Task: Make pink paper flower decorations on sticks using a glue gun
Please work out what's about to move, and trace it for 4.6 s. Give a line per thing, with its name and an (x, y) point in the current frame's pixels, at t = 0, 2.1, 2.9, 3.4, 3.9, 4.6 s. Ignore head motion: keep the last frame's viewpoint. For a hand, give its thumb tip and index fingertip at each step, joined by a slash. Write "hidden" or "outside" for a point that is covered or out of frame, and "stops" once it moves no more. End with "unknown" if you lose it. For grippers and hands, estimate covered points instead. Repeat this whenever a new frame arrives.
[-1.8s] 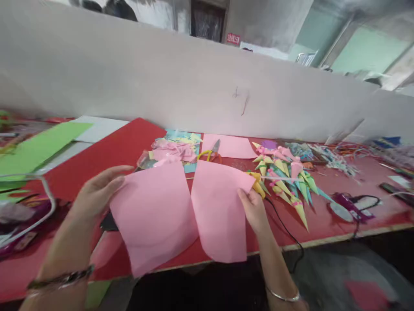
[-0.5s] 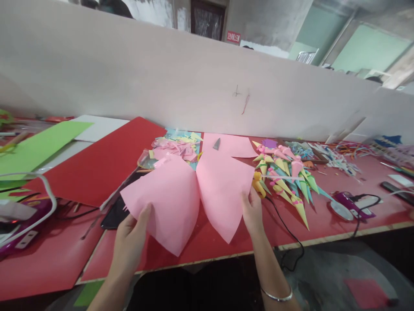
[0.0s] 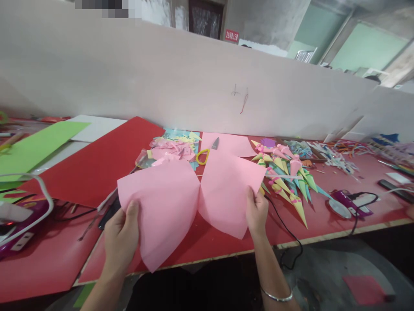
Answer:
pink paper sheet: (160, 207) hidden (188, 157) stops
pink paper sheet: (228, 192) (249, 200) (217, 203) (205, 219) (198, 227) (201, 203)
right hand: (248, 187)/(241, 191) (271, 194)/(265, 203) (242, 195)/(237, 191) (238, 199)/(235, 197) (234, 207)/(233, 198) (191, 235)/(181, 236)

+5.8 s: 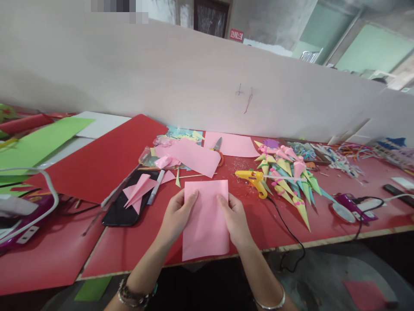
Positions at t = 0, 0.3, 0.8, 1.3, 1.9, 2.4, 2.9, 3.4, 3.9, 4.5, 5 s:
pink paper sheet: (206, 219) (207, 218) (207, 217) (205, 225) (200, 232) (205, 223) (208, 219) (205, 222) (210, 220) (204, 219) (208, 219)
left hand: (200, 190)/(203, 193) (205, 199)/(206, 194) (207, 207)/(211, 205) (205, 213)/(191, 227) (193, 210)/(186, 220) (195, 204)/(194, 212) (197, 201)/(196, 209) (205, 207)/(212, 209) (203, 241)/(212, 214) (191, 250)/(204, 217) (190, 250)/(205, 216)
right hand: (217, 196)/(212, 202) (219, 195)/(213, 201) (218, 196)/(214, 203) (217, 201)/(220, 188) (217, 199)/(220, 211) (224, 196)/(222, 207) (227, 200)/(226, 204) (227, 202)/(226, 204) (227, 202)/(227, 204) (217, 222)/(205, 212) (212, 262)/(207, 240)

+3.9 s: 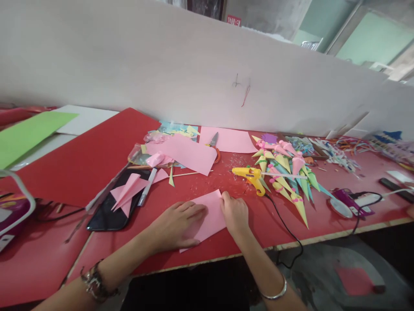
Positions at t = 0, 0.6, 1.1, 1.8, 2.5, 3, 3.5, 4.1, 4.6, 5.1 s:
pink paper sheet: (206, 219) (200, 218) (203, 218) (201, 217) (209, 200) (203, 191) (201, 207) (190, 215) (188, 218) (199, 231)
left hand: (198, 241)/(208, 213) (186, 250)/(200, 216) (185, 250)/(201, 215) (180, 255)/(198, 205) (190, 208)/(196, 207) (198, 188)/(195, 196) (165, 181)/(163, 190) (190, 198)/(186, 204) (179, 201)/(176, 209) (192, 202)/(190, 207)
right hand: (224, 199)/(223, 201) (213, 221)/(200, 211) (208, 262)/(202, 240) (230, 225)/(225, 210) (219, 198)/(214, 202) (202, 190)/(204, 197) (215, 187)/(219, 198) (208, 194)/(206, 198) (231, 188)/(227, 195) (198, 207)/(203, 212)

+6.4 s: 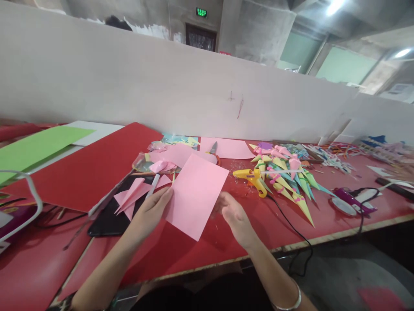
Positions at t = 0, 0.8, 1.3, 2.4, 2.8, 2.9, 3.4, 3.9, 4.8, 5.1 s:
pink paper sheet: (196, 195) (209, 233) (205, 215) (210, 227) (226, 225) (229, 224) (244, 237) (233, 219) (227, 219) (226, 219)
pink paper half sheet: hidden hidden hidden hidden (191, 233) (191, 231) (192, 230) (182, 221) (181, 209) (181, 209)
left hand: (172, 188)/(176, 202) (212, 245)/(216, 220) (175, 210)/(170, 231) (199, 202)/(204, 193) (198, 203)/(204, 193) (199, 202)/(205, 192) (200, 203)/(208, 194) (196, 199)/(204, 188) (216, 225)/(222, 202) (222, 224)/(222, 203)
right hand: (222, 207)/(210, 203) (200, 232)/(213, 230) (233, 196)/(234, 185) (237, 217)/(231, 211) (242, 223)/(235, 227) (244, 225)/(237, 232) (260, 239)/(251, 244) (255, 222)/(240, 218) (238, 215)/(241, 221) (230, 211)/(234, 217)

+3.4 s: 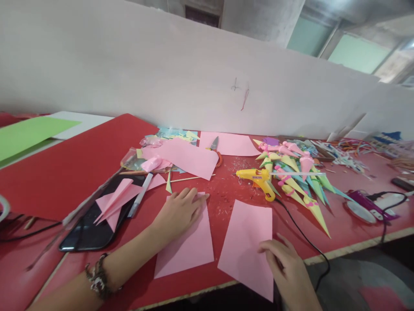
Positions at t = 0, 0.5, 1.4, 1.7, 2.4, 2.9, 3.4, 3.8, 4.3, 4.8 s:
pink paper sheet: (248, 247) (236, 226) (229, 226) (228, 226) (228, 225) (228, 225) (228, 225) (228, 225) (227, 226) (230, 223)
pink paper half sheet: (188, 242) (175, 231) (170, 224) stops
left hand: (198, 206)/(207, 195) (194, 202)/(203, 189) (216, 233)/(223, 206) (223, 232)/(223, 206) (224, 249)/(225, 208) (220, 257)/(225, 207) (216, 263)/(225, 207) (213, 263)/(226, 220) (211, 261)/(226, 220) (210, 263)/(225, 218)
right hand: (267, 251)/(257, 256) (262, 231)/(244, 225) (242, 223)/(245, 230) (233, 217)/(237, 224) (231, 212)/(237, 222) (233, 210)/(238, 221) (233, 211)/(238, 221) (232, 211)/(237, 221) (233, 210)/(235, 218) (230, 270)/(219, 259)

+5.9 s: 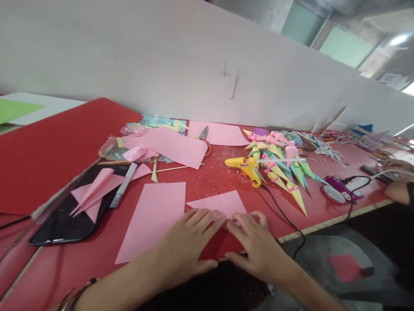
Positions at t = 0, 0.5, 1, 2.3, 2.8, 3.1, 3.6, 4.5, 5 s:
pink paper sheet: (220, 206) (227, 222) (222, 231) (218, 224) (218, 224) (219, 224) (216, 223) (218, 219) (221, 220)
left hand: (217, 261)/(226, 222) (216, 253)/(225, 233) (202, 247)/(213, 240) (192, 256)/(210, 242) (181, 255)/(205, 245) (179, 260)/(202, 247) (184, 257)/(203, 245) (196, 222)/(197, 226) (201, 218)/(204, 212)
right hand: (224, 254)/(221, 224) (226, 255)/(223, 240) (232, 245)/(220, 240) (225, 230)/(230, 223) (227, 258)/(219, 238) (242, 257)/(232, 235) (231, 236)/(218, 218) (219, 203)/(211, 216) (216, 199)/(211, 197)

